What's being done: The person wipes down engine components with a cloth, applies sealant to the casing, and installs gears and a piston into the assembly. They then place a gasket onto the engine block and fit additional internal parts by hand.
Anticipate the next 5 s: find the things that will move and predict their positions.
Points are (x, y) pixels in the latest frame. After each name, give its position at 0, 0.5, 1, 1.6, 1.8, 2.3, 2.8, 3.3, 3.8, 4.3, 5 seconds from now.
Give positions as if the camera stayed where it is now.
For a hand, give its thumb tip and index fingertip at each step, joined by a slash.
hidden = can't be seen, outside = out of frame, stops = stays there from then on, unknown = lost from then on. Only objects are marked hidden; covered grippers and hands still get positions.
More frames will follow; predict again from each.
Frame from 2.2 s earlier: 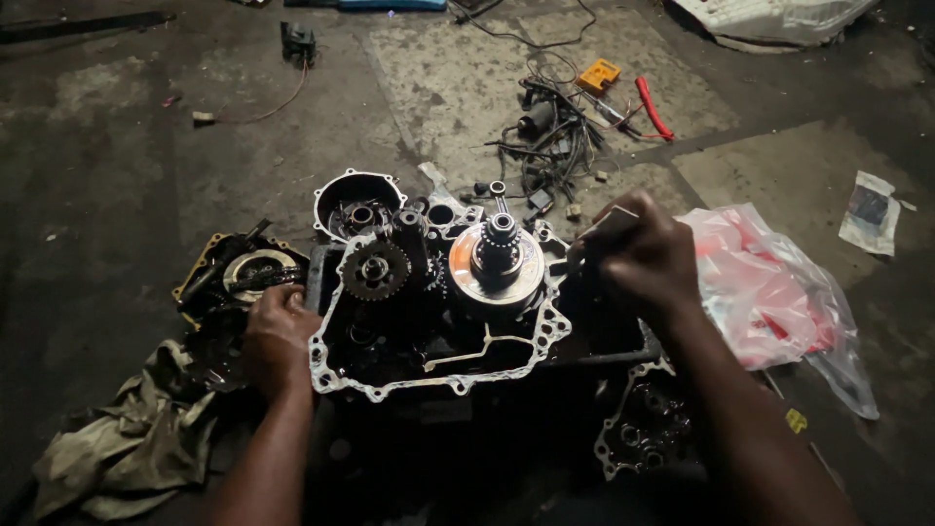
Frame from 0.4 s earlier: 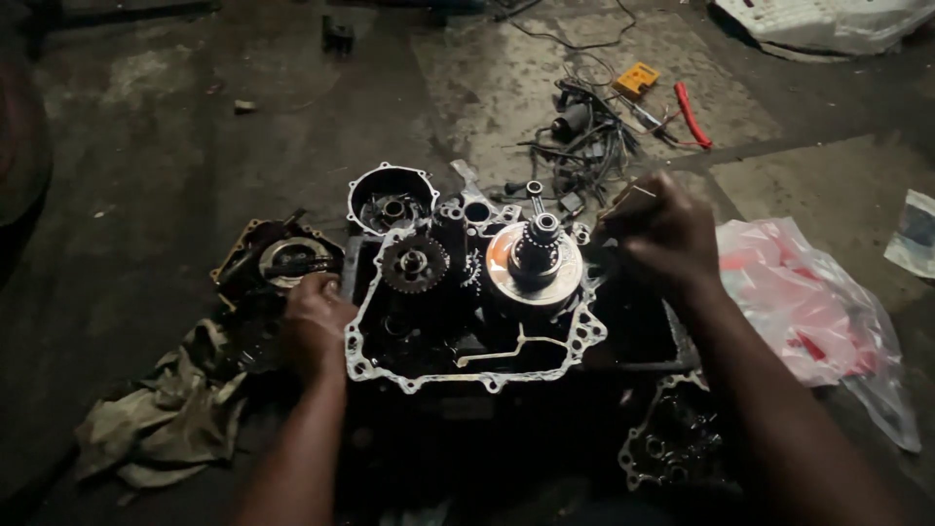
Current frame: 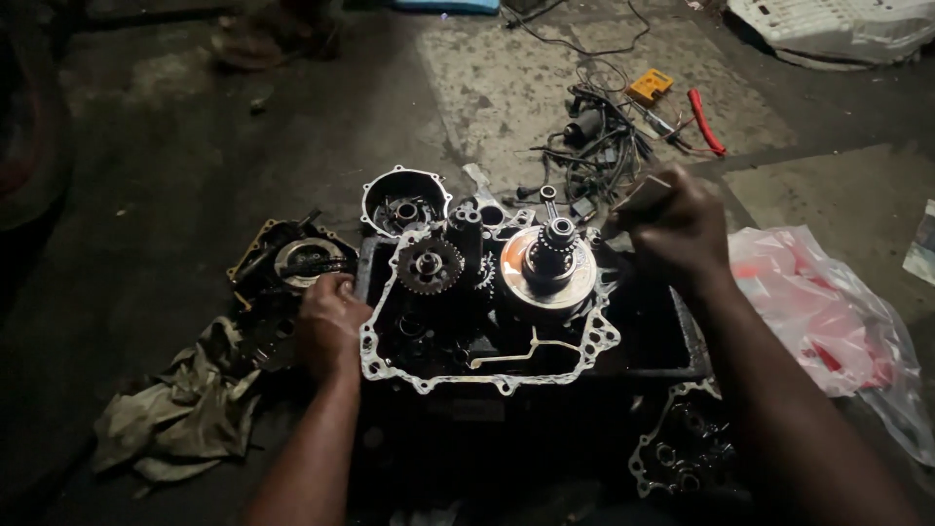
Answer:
sealant tube: (640, 200) (630, 197) (667, 237) (721, 305) (679, 370) hidden hidden hidden hidden hidden hidden
right hand: (634, 228)/(637, 189) (616, 218)/(628, 187) (657, 266)/(667, 226) (696, 305)/(729, 297) (667, 378)/(656, 367) (528, 431)/(513, 434) (650, 402)/(609, 329) (675, 396)/(640, 298) (685, 374)/(611, 319) (663, 392)/(615, 313) (657, 402)/(620, 321)

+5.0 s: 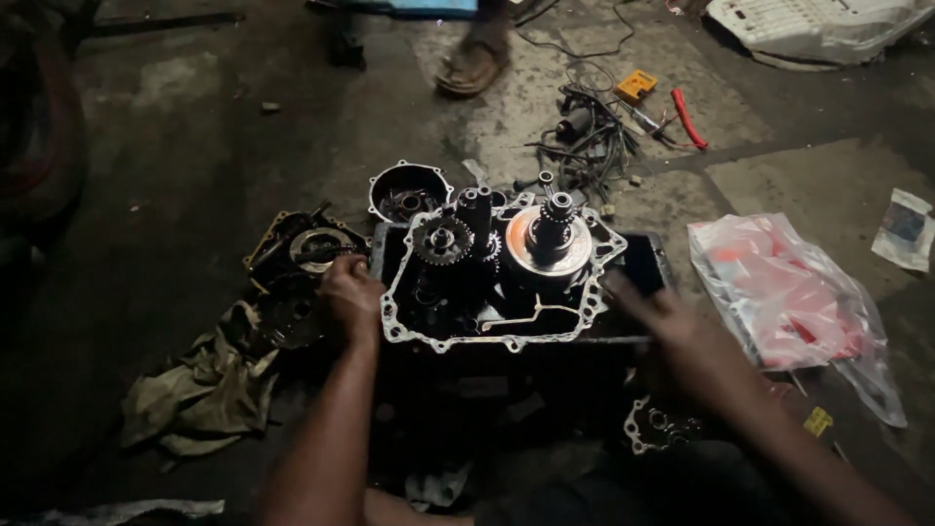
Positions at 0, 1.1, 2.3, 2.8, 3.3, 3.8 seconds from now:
right hand: (644, 353)/(610, 280) (621, 299)/(587, 256) (661, 278)/(624, 214) (623, 335)/(589, 252) (659, 286)/(609, 229) (650, 302)/(602, 227)

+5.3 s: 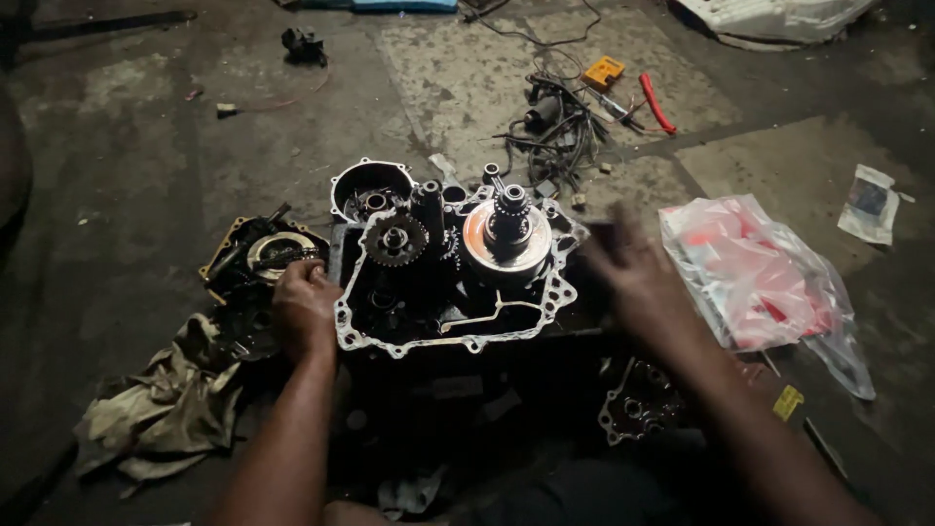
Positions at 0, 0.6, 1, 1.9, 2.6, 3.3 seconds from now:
right hand: (616, 308)/(576, 233) (631, 272)/(576, 221) (627, 313)/(607, 235) (587, 308)/(550, 237) (618, 253)/(567, 221) (586, 250)/(547, 203)

